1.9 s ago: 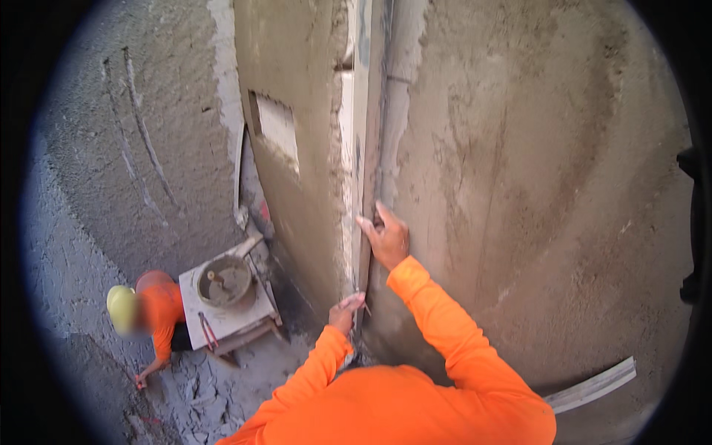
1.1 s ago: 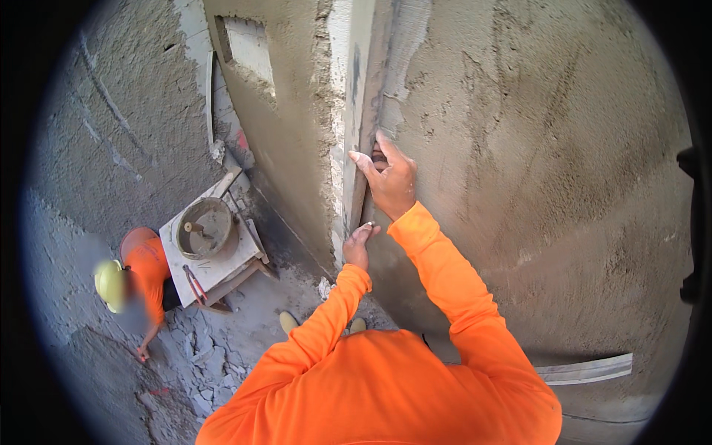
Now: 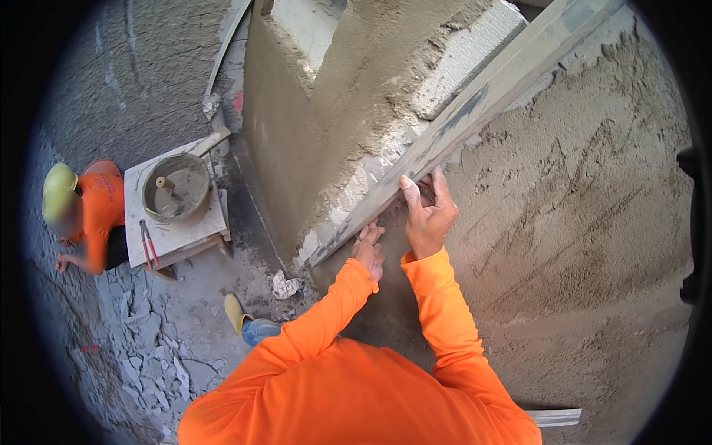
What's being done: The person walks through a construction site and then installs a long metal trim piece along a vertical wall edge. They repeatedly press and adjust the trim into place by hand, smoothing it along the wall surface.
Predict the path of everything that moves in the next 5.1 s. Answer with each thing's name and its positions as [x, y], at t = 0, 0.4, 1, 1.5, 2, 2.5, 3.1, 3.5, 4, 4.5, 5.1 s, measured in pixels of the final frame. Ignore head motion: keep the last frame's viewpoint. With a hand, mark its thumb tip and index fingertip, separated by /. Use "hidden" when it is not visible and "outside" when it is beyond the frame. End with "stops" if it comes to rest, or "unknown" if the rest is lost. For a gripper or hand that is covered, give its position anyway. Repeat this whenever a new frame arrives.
long metal straightedge trim: [456, 122] [451, 125] [453, 155] [425, 220] [427, 232] [439, 240] [507, 228] stops
red-handled pincers: [148, 244] [148, 244] [148, 244] [148, 244] [148, 244] [148, 244] [148, 244] [151, 239] [152, 269] [280, 322] [360, 342]
left hand: [373, 225]/[376, 220] [384, 218]/[389, 215] [346, 279]/[349, 280] [392, 215]/[386, 228] [352, 279]/[343, 280] [344, 290]/[344, 281] [169, 302]/[170, 295] [141, 388]/[140, 390] [126, 307]/[129, 310] [299, 255]/[305, 251] [348, 234]/[352, 234]
right hand: [404, 181]/[426, 162] [404, 182]/[425, 163] [404, 216]/[428, 201] [353, 288]/[373, 278] [319, 309]/[332, 304] [317, 322]/[329, 320] [199, 287]/[206, 278] [152, 268]/[158, 253] [163, 301]/[163, 302] [260, 329]/[285, 333] [339, 327]/[348, 340]

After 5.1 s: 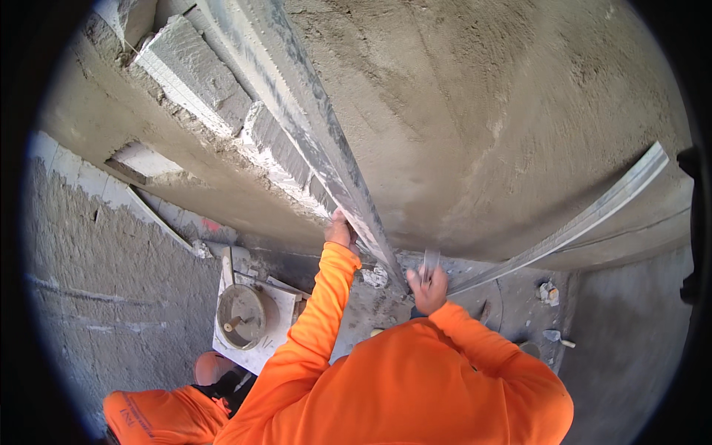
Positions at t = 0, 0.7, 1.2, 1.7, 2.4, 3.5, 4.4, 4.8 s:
red-handled pincers: [427, 270] hidden hidden [373, 199] [372, 200] [367, 201] [369, 198] [363, 232]
left hand: [344, 211]/[348, 207] [343, 197]/[346, 192] [343, 192]/[346, 193] [343, 188]/[348, 189] [340, 190]/[344, 189] [342, 192]/[345, 191] [340, 192]/[343, 191] [348, 211]/[348, 209]
right hand: [406, 275]/[423, 276] [377, 214]/[377, 204] [368, 216]/[368, 206] [362, 213]/[366, 209] [357, 214]/[363, 209] [356, 216]/[363, 212] [356, 210]/[358, 205] [387, 210]/[396, 206]

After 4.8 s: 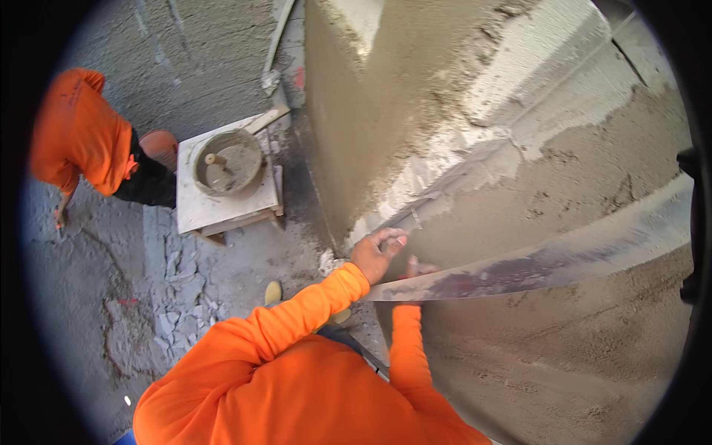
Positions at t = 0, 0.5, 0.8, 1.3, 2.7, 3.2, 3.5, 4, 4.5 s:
red-handled pincers: [389, 262] [343, 288] [259, 244] [234, 233] [342, 349] [271, 322] [253, 264] [200, 216] [200, 216]
left hand: [403, 241]/[402, 237] [209, 177]/[225, 174] [178, 154]/[188, 148] [178, 193]/[188, 189] [194, 184]/[191, 189] [244, 281]/[251, 282] [195, 306]/[201, 309] [198, 259]/[204, 254] [216, 177]/[232, 171]
right hand: [411, 264]/[417, 270] [315, 305]/[321, 292] [227, 257]/[233, 257] [204, 246]/[208, 248] [315, 353]/[326, 356] [252, 322]/[261, 317] [238, 268]/[246, 259] [176, 224]/[178, 221] [225, 185]/[224, 185]

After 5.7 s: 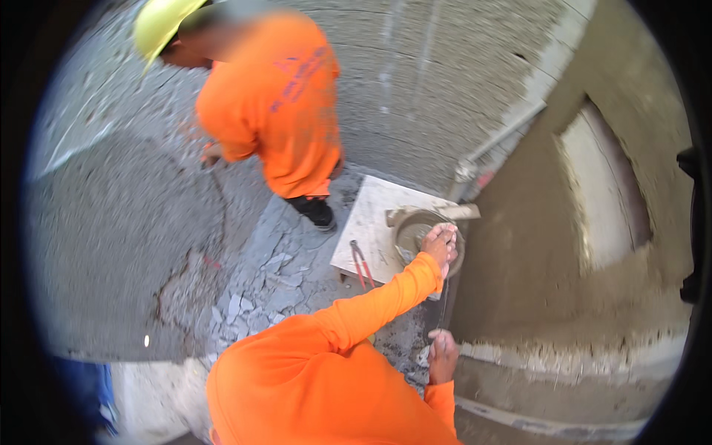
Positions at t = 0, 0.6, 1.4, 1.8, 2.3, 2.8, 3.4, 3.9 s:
left hand: [451, 229]/[452, 229] [424, 186]/[424, 185] [485, 237]/[486, 236] [518, 327]/[520, 326] [539, 389]/[556, 369] [521, 426]/[537, 407] [568, 418]/[594, 388] [596, 398]/[623, 377]
right hand: [442, 335]/[431, 337] [446, 362]/[438, 366] [463, 357]/[466, 347] [502, 384]/[494, 382] outside [582, 428]/[590, 434] unknown

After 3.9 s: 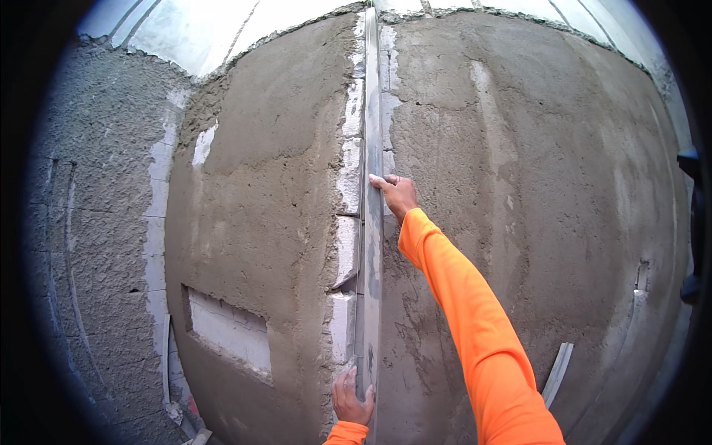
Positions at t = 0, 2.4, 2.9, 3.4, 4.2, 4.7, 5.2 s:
long metal straightedge trim: [373, 222] [358, 350] [359, 348] [352, 363] [340, 369] [311, 355] [294, 308]
left hand: [372, 389]/[351, 368] [366, 355]/[346, 341] [366, 354]/[346, 340] [363, 354]/[340, 343] [345, 356]/[332, 349] [343, 357]/[326, 351] [343, 355]/[325, 352]

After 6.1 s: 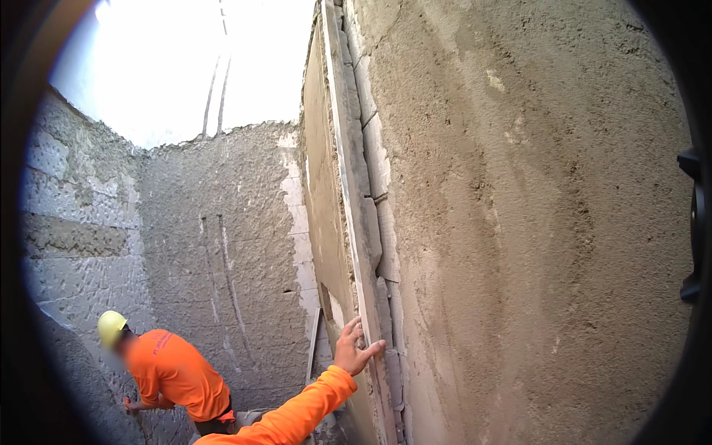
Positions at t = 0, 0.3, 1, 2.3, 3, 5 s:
long metal straightedge trim: [356, 222] [354, 224] [368, 338] [377, 355] [376, 353] [367, 361]
right hand: outside/[398, 443] outside/[399, 443] outside [402, 435]/[402, 435] outside outside

